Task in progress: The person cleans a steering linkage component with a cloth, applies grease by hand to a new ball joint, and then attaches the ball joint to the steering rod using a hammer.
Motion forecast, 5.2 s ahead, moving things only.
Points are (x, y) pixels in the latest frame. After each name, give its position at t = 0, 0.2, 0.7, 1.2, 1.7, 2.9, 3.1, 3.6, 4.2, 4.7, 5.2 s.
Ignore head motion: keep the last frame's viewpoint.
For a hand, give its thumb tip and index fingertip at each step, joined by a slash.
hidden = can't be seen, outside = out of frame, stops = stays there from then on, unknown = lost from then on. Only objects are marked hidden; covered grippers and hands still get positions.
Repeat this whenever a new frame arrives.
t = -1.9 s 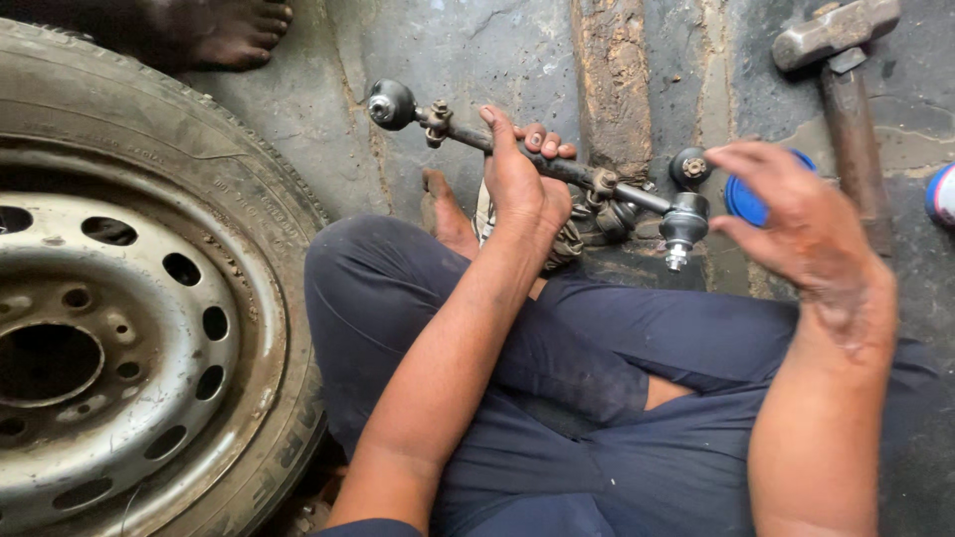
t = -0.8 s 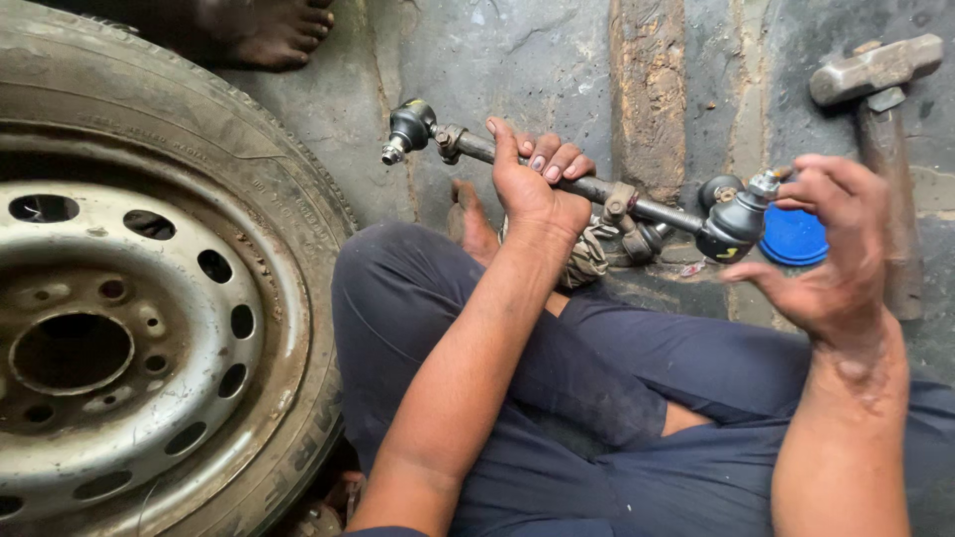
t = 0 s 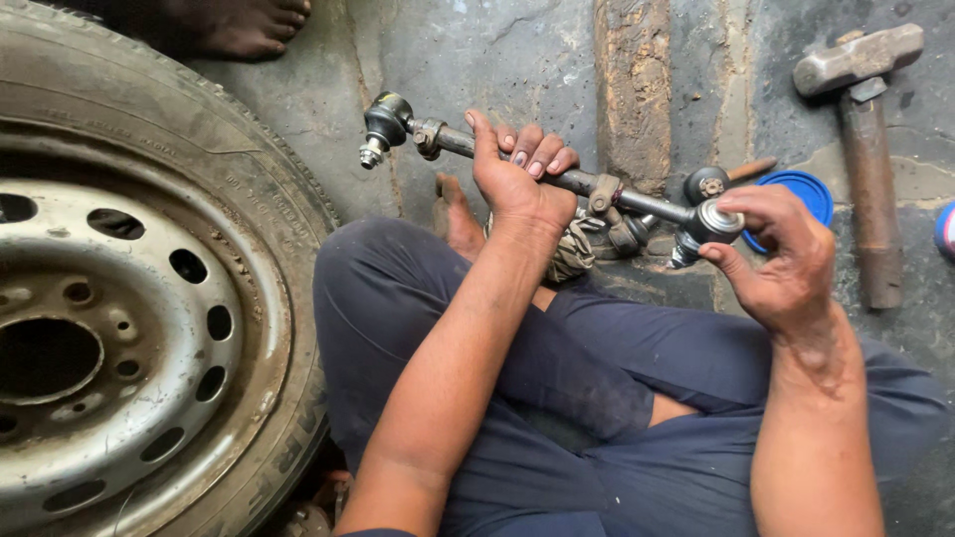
steel steering rod with clamps: (515, 161) (515, 159) (519, 161) (513, 159) (508, 157) (508, 160) (503, 159) (500, 160) (497, 160) (502, 161) (488, 155)
new ball joint with threaded shank: (710, 225) (696, 241) (713, 233) (704, 200) (707, 215) (712, 211) (702, 220) (690, 216) (692, 203) (705, 221) (687, 209)
left hand: (460, 115)/(506, 148) (459, 109)/(506, 146) (466, 111)/(510, 145) (465, 112)/(508, 143) (455, 111)/(501, 144) (454, 112)/(498, 147) (450, 114)/(496, 146) (448, 115)/(493, 146) (439, 117)/(486, 146) (454, 109)/(497, 148) (450, 100)/(482, 149)
right hand: (694, 248)/(732, 203) (711, 227)/(708, 192) (709, 263)/(726, 210) (711, 241)/(748, 153) (759, 222)/(717, 161) (708, 231)/(727, 186) (727, 235)/(698, 230) (687, 248)/(692, 192) (674, 286)/(704, 190) (739, 208)/(726, 166) (690, 223)/(709, 146)

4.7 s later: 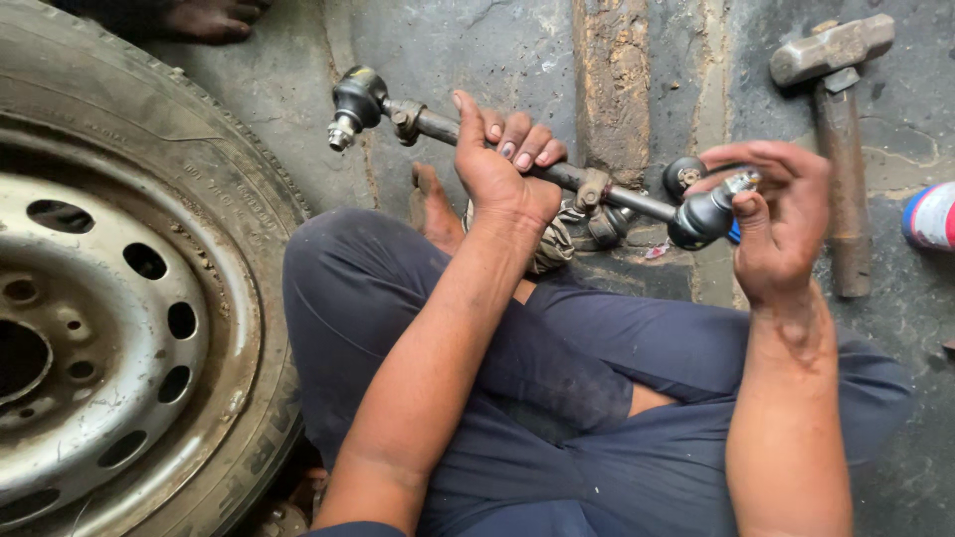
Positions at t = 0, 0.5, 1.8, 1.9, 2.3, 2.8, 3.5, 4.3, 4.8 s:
steel steering rod with clamps: (498, 151) (484, 144) (481, 137) (482, 137) (483, 137) (489, 143) (484, 146) (485, 148) (494, 145)
new ball joint with threaded shank: (703, 218) (684, 206) (553, 229) (589, 219) (691, 222) (716, 206) (700, 211) (693, 214) (693, 221)
striped white cloth: (551, 240) (551, 240) (556, 243) (556, 243) (570, 264) stops
left hand: (450, 95)/(493, 137) (446, 85)/(477, 137) (439, 81)/(459, 127) (440, 81)/(459, 128) (443, 80)/(461, 128) (459, 81)/(476, 125) (465, 86)/(478, 127) (448, 94)/(483, 126) (465, 92)/(495, 124)
right hand: (738, 206)/(726, 163) (687, 220)/(710, 141) (548, 254)/(535, 207) (583, 249)/(591, 173) (664, 244)/(727, 175) (697, 240)/(774, 146) (667, 246)/(733, 149) (681, 229)/(677, 202) (680, 260)/(689, 194)

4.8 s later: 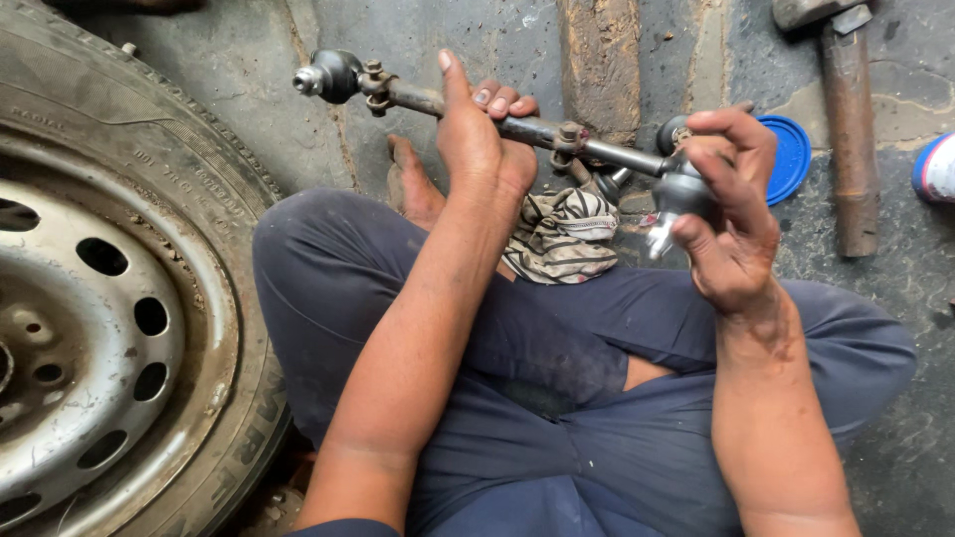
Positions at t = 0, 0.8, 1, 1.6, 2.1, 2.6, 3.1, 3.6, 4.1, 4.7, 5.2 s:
steel steering rod with clamps: (470, 115) (471, 122) (473, 127) (474, 131) (464, 120) (457, 120) (446, 117) stops
new ball joint with threaded shank: (683, 188) (704, 172) (695, 186) (696, 174) (671, 187) (669, 173) (661, 177) (649, 174) (649, 173) (660, 179) (659, 172)
left hand: (434, 58)/(470, 92) (433, 64)/(466, 103) (435, 70)/(469, 108) (438, 75)/(471, 109) (423, 64)/(455, 98) (419, 64)/(448, 99) (418, 60)/(440, 94) (411, 55)/(435, 93) (412, 58)/(433, 95) (422, 56)/(441, 95) (421, 54)/(442, 95)
right hand: (671, 230)/(678, 159) (674, 206)/(731, 116) (681, 189)/(712, 139) (665, 197)/(700, 159) (671, 254)/(679, 190) (657, 214)/(698, 146) (667, 221)/(679, 188) (640, 207)/(650, 150) (667, 182)/(647, 129) (693, 192)/(658, 139) (648, 217)/(684, 129)

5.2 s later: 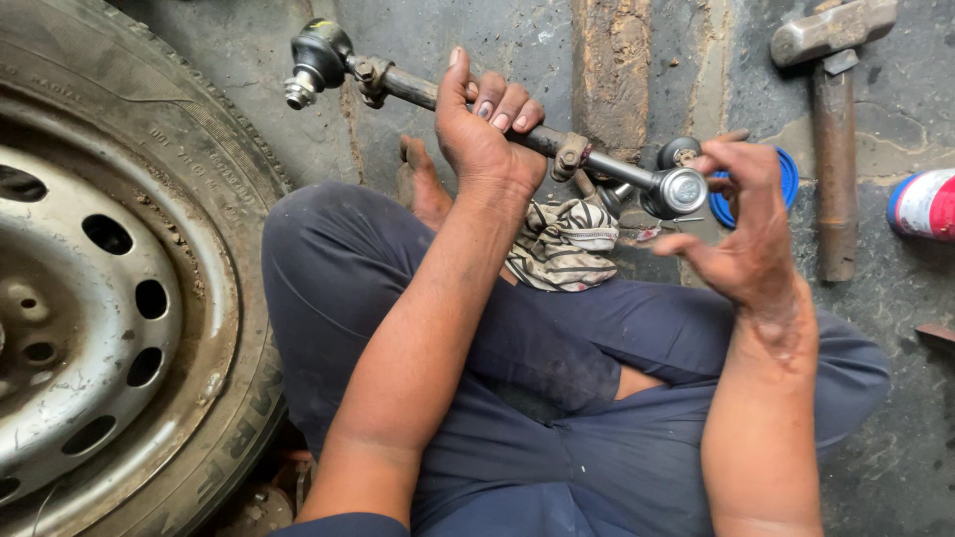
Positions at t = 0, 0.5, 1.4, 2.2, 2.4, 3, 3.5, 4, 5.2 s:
right hand: (660, 236)/(702, 154) (657, 222)/(678, 162) (685, 227)/(680, 144) (678, 204)/(668, 157) (664, 233)/(686, 174) (665, 238)/(649, 217) (654, 230)/(669, 163) (682, 209)/(694, 176) (673, 226)/(667, 166)

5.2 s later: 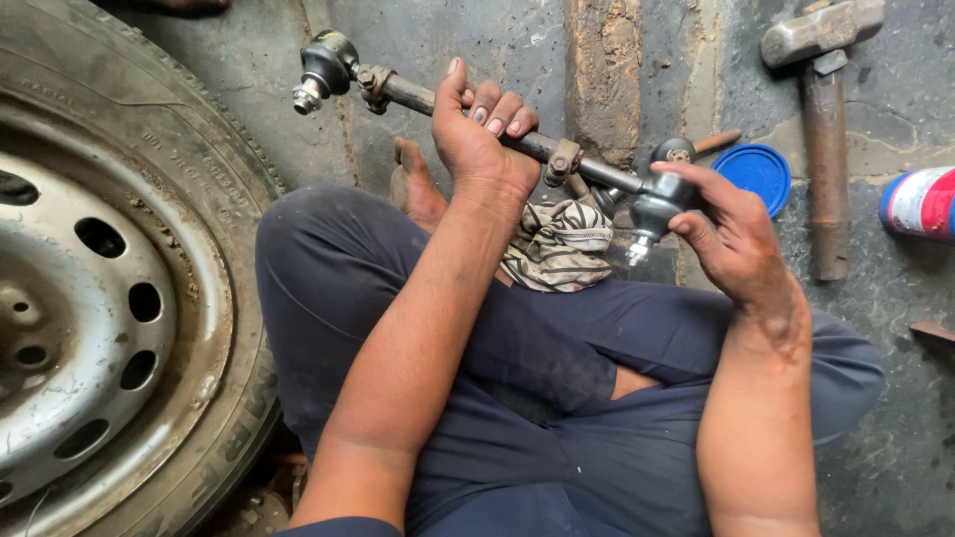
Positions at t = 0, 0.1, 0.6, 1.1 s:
right hand: (669, 226)/(664, 166) (657, 233)/(666, 170) (675, 214)/(667, 152) (659, 240)/(697, 166)

